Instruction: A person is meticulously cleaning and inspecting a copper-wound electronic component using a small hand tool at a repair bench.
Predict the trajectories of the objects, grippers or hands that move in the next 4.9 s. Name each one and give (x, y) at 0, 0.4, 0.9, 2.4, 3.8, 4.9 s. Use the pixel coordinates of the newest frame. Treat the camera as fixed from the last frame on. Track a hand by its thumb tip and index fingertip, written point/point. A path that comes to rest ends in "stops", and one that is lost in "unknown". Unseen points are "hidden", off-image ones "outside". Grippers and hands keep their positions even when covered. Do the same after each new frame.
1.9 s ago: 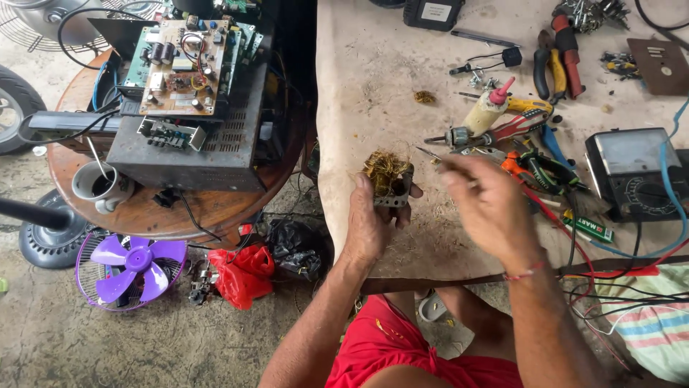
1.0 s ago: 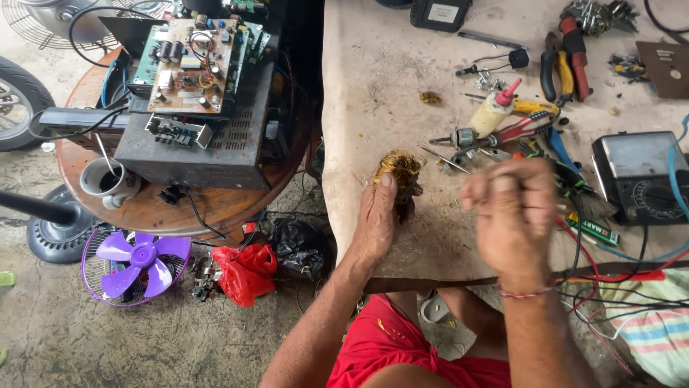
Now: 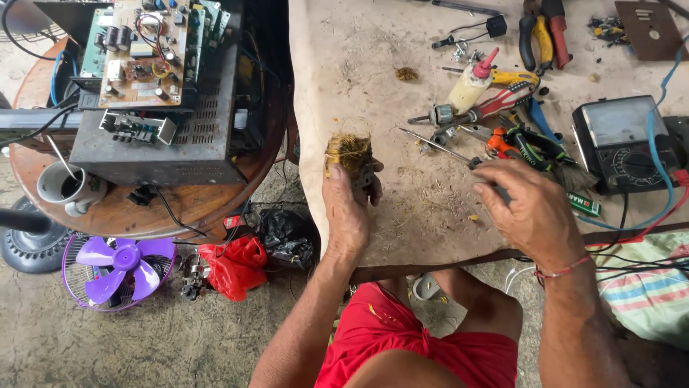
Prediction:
copper-wound motor stator: (351, 161) (371, 163) (370, 162) (330, 81) (348, 72) (348, 72)
left hand: (333, 167)/(365, 156) (356, 158)/(358, 143) (353, 164)/(383, 157) (295, 60)/(347, 78) (376, 208)/(366, 204) (401, 235)/(401, 174)
right hand: (479, 182)/(474, 175) (413, 174)/(411, 151) (433, 155)/(428, 159) (474, 189)/(474, 169) (506, 193)/(505, 184) (408, 219)/(433, 186)

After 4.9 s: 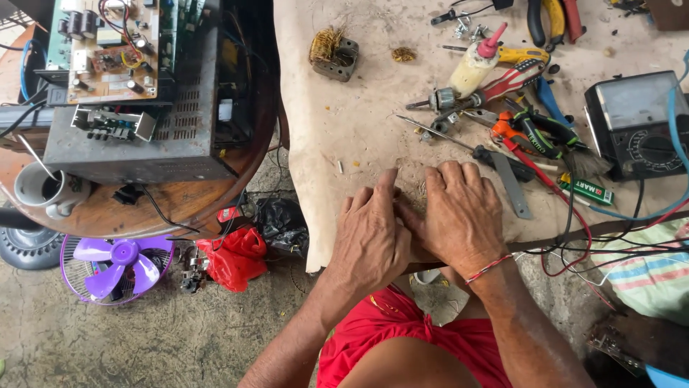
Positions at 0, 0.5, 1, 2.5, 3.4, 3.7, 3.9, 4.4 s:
left hand: (396, 234)/(394, 168) (364, 206)/(362, 165) (370, 204)/(371, 168) (405, 163)/(410, 167) (439, 169)/(430, 150) (431, 143)/(429, 151) (435, 137)/(435, 149) (412, 116)/(427, 124)
right hand: (404, 213)/(430, 177) (394, 192)/(409, 175) (405, 184)/(417, 185) (431, 167)/(421, 152) (445, 147)/(447, 149) (441, 150)/(437, 133) (413, 191)/(432, 110) (419, 159)/(424, 132)

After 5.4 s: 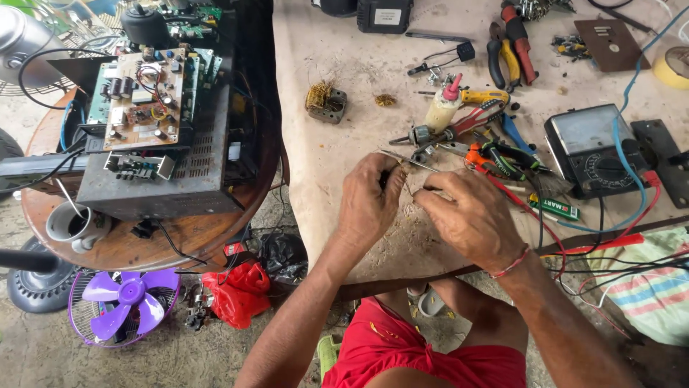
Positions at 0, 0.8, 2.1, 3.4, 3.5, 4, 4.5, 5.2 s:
left hand: (402, 167)/(400, 172) (424, 181)/(415, 171) (434, 166)/(435, 163) (376, 182)/(364, 157) (376, 184)/(364, 160) (378, 183)/(362, 160) (326, 169)/(330, 152) (317, 168)/(319, 155)
right hand: (419, 202)/(416, 199) (419, 177)/(414, 173) (443, 182)/(439, 160) (394, 76)/(388, 78) (391, 87)/(390, 88) (389, 83)/(382, 92) (450, 143)/(439, 127) (414, 197)/(410, 196)

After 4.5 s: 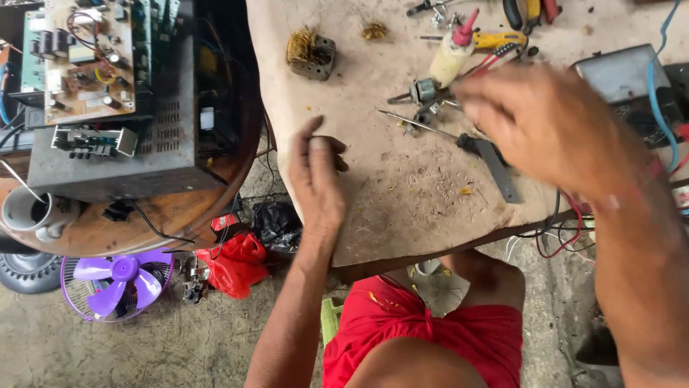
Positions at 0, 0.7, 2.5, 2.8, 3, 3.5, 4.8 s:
left hand: (319, 142)/(323, 120) (309, 141)/(310, 124) unknown
right hand: (469, 105)/(455, 85) (420, 168)/(416, 166) (417, 196)/(407, 191) (418, 199)/(410, 194) (421, 196)/(417, 199) (422, 194)/(413, 188) (596, 158)/(602, 153)

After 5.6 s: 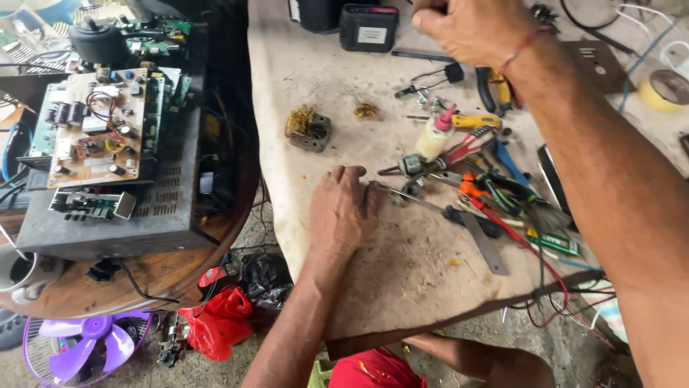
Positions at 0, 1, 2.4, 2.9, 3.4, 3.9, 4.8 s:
copper-wound motor stator: (308, 129) (308, 129) (308, 129) (308, 129) (313, 130) (319, 131) (320, 169)
flat grey metal blade: (483, 242) (476, 216) (461, 231) stops
left hand: (374, 187)/(363, 174) (330, 174)/(336, 159) (362, 129)/(361, 131) (374, 85)/(368, 88) (357, 121)/(343, 135) (351, 167)/(319, 117) (345, 210)/(299, 153)
right hand: (418, 16)/(425, 21) (482, 260)/(471, 242) (484, 251)/(470, 238) (486, 246)/(474, 232) (491, 243)/(479, 233) (486, 241)/(477, 231) (479, 242)/(476, 228)

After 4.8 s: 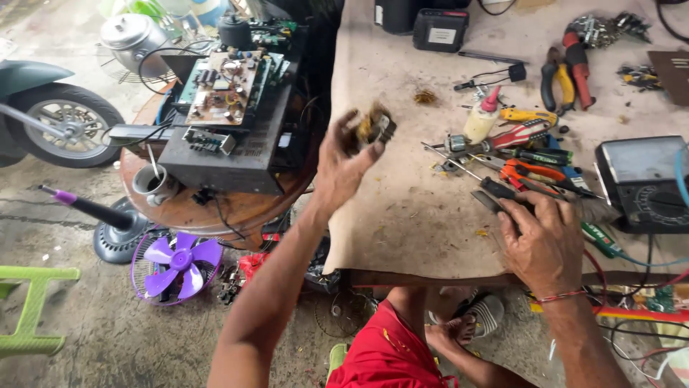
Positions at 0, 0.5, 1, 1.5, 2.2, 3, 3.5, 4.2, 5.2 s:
copper-wound motor stator: (371, 129) (375, 203) (383, 214) (420, 228) (418, 229) (416, 224) (407, 223) (409, 219) (402, 224)
flat grey metal blade: (488, 202) (485, 201) (489, 210) (466, 259) (467, 250) (466, 245) (472, 246) (462, 280) (420, 259)
left hand: (380, 145)/(356, 110) (353, 198)/(377, 197) (384, 229)/(381, 193) (406, 256)/(407, 198) (416, 262)/(397, 194) (420, 246)/(407, 199) (406, 216)/(402, 200) (403, 219)/(406, 197) (401, 258)/(389, 205)
right hand: (505, 213)/(504, 201) (487, 216)/(498, 206) (490, 219)/(497, 209) (461, 269)/(467, 247) (452, 248)/(466, 231) (458, 246)/(473, 236) (466, 241)/(476, 234) (440, 269)/(448, 257) (433, 264)/(432, 255)

